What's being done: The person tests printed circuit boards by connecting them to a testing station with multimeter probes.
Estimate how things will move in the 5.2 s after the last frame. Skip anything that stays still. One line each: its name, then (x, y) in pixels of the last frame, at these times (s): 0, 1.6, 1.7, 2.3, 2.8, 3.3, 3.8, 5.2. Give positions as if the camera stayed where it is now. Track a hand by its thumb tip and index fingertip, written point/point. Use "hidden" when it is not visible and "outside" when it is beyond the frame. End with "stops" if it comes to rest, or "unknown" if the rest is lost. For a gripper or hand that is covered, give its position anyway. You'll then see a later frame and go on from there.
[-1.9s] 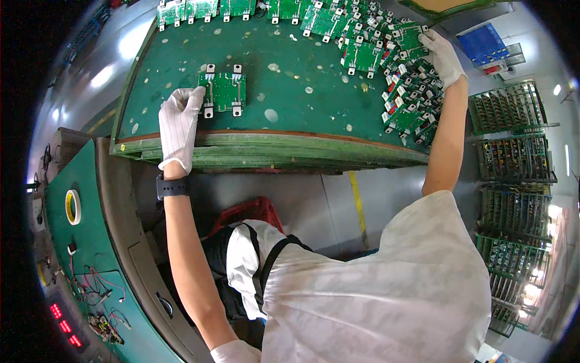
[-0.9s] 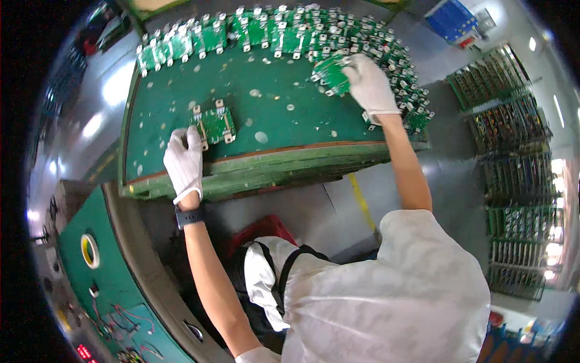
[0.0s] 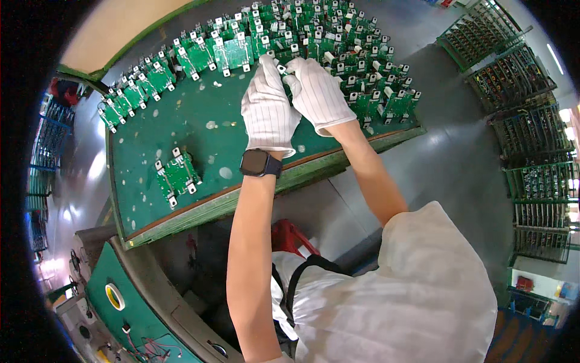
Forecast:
green circuit board with red capacitors and black wire: (285, 77) (293, 79) (294, 78) (253, 89) (168, 167) (136, 241) (130, 263) (261, 361)
green circuit board with red capacitors and purple wire: hidden (321, 45) (322, 44) (300, 38) (217, 82) (180, 127) (170, 153) (242, 317)
left hand: (295, 92)/(267, 55) (303, 100)/(268, 57) (303, 99)/(267, 56) (272, 99)/(214, 72) (200, 160)/(129, 148) (179, 211)/(104, 228) (166, 235)/(99, 246) (271, 339)/(250, 355)
right hand: (288, 79)/(291, 69) (322, 34)/(321, 28) (323, 33)/(321, 26) (301, 25)/(299, 14) (216, 59)/(213, 46) (172, 100)/(167, 85) (166, 127)/(156, 115) (226, 319)/(228, 319)

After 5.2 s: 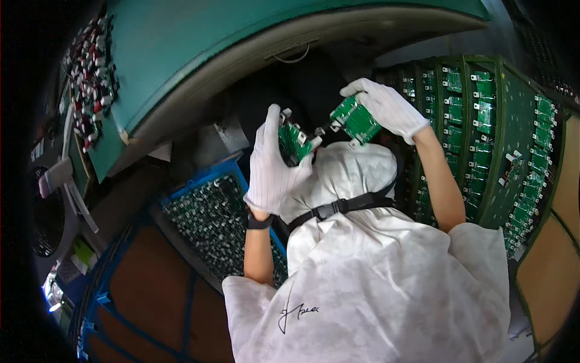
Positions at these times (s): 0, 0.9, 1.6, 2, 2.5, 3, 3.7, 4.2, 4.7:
green circuit board with red capacitors and black wire: (294, 141) (192, 2) outside outside stops
green circuit board with red capacitors and purple wire: (355, 120) outside outside outside (284, 5) (285, 7) outside outside outside
left hand: (306, 151)/(275, 103) (206, 17)/outside outside (230, 6)/(234, 2) (237, 9)/(239, 2) (242, 8)/(241, 3) outside outside (242, 2)/outside
right hand: (363, 95)/(349, 92) outside (287, 10)/outside (281, 12)/outside (284, 21)/outside (286, 26)/outside (289, 26)/outside (297, 37)/outside (289, 38)/outside

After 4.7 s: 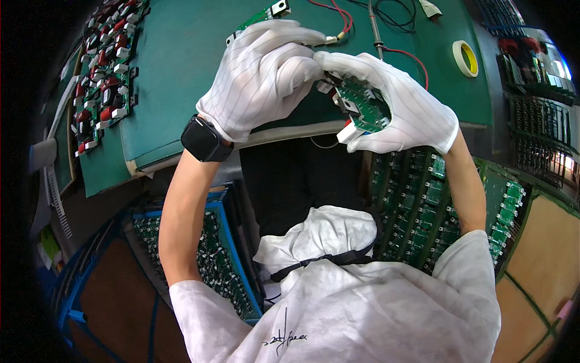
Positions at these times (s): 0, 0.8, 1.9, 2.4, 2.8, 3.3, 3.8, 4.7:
green circuit board with red capacitors and purple wire: (358, 103) (352, 108) (351, 111) (344, 112) (344, 112) (347, 112) (350, 114) (345, 116)
left hand: (303, 71)/(310, 67) (298, 72)/(309, 65) (293, 68)/(308, 56) (291, 66)/(306, 57) (292, 68)/(306, 59) (294, 67)/(307, 60) (304, 68)/(308, 60) (327, 61)/(306, 62)
right hand: (343, 144)/(320, 57) (344, 144)/(321, 61) (340, 141)/(319, 57) (341, 136)/(314, 64) (349, 133)/(320, 73) (350, 132)/(318, 70) (352, 154)/(328, 68) (344, 158)/(322, 69)

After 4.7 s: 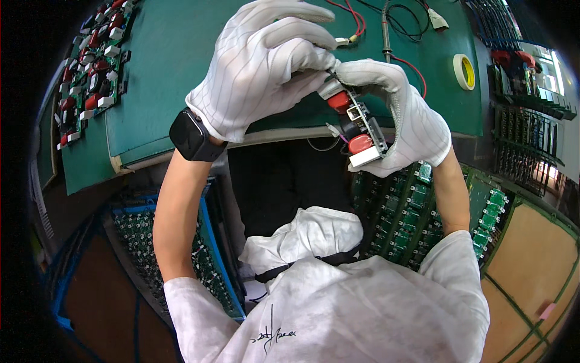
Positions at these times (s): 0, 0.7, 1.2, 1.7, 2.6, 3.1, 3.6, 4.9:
green circuit board with red capacitors and black wire: hidden (267, 54) (266, 56) (269, 55) (289, 65) (292, 62) (291, 51) (251, 44)
green circuit board with red capacitors and purple wire: (355, 123) (363, 132) (410, 158) (439, 184) (489, 223) (472, 202) hidden hidden
left hand: (342, 63)/(324, 62) (305, 43)/(300, 34) (303, 40)/(304, 36) (306, 40)/(307, 34) (307, 58)/(340, 43) (302, 79)/(339, 46) (285, 77)/(305, 13) (241, 22)/(241, 31)
right hand: (348, 164)/(341, 72) (363, 184)/(354, 73) (406, 209)/(398, 89) (431, 234)/(420, 116) (482, 217)/(496, 215) (466, 200)/(483, 194) (471, 177)/(488, 157) (374, 119)/(378, 88)

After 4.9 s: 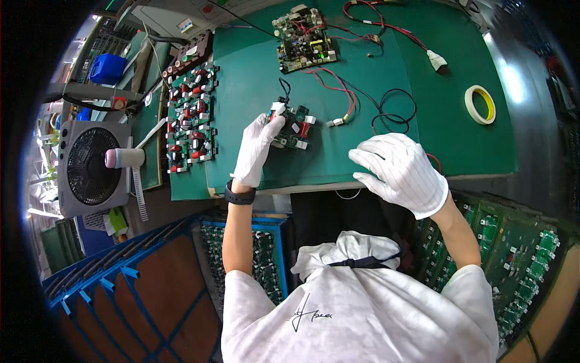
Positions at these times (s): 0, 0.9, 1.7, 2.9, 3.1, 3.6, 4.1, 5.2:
green circuit board with red capacitors and black wire: (291, 127) (290, 124) (293, 141) (288, 119) (290, 118) (284, 122) (287, 117) (286, 117)
red test cable with white connector: (349, 97) (349, 97) hidden (324, 76) (318, 75) (312, 86) (306, 98) (306, 104)
left hand: (277, 117)/(282, 118) (272, 118)/(272, 108) (244, 146)/(244, 122) (276, 109)/(272, 103) (273, 131)/(274, 118) (270, 149)/(274, 139) (284, 135)/(280, 124) (288, 138)/(283, 125)
right hand: (362, 177)/(359, 155) (290, 153)/(275, 92) (314, 144)/(287, 101) (317, 85)/(319, 77) (310, 82)/(312, 74) (311, 100)/(313, 90) (303, 121)/(300, 110) (302, 131)/(296, 116)

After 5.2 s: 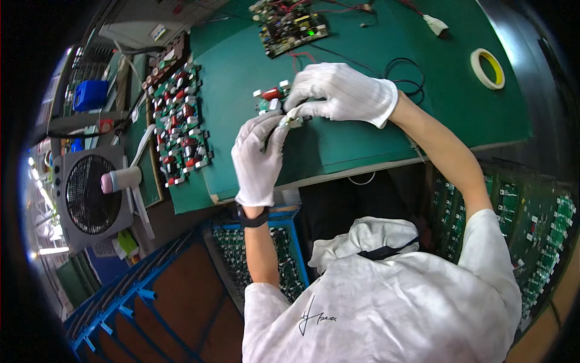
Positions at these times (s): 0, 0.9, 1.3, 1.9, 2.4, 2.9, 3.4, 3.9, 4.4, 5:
red test cable with white connector: (299, 86) (313, 89) stops
gray test probe with red lead: (416, 148) (416, 148) (404, 131) (450, 195) (421, 132) (393, 135) (433, 172) (458, 84) (310, 62) (306, 75)
left hand: (284, 127)/(277, 115) (384, 132)/(382, 117) (410, 226)/(407, 203) (338, 186)/(355, 168) (274, 228)/(227, 213) (281, 212)/(281, 202) (382, 173)/(355, 141) (238, 166)/(233, 154) (254, 108)/(251, 104) (255, 112)/(251, 109)
right hand: (299, 117)/(289, 101) (410, 110)/(428, 102) (387, 114)/(392, 119) (468, 153)/(442, 157) (446, 104)/(422, 94) (419, 120)/(403, 111) (487, 167)/(463, 120) (487, 95)/(471, 62) (311, 60)/(305, 55) (302, 77)/(301, 67)

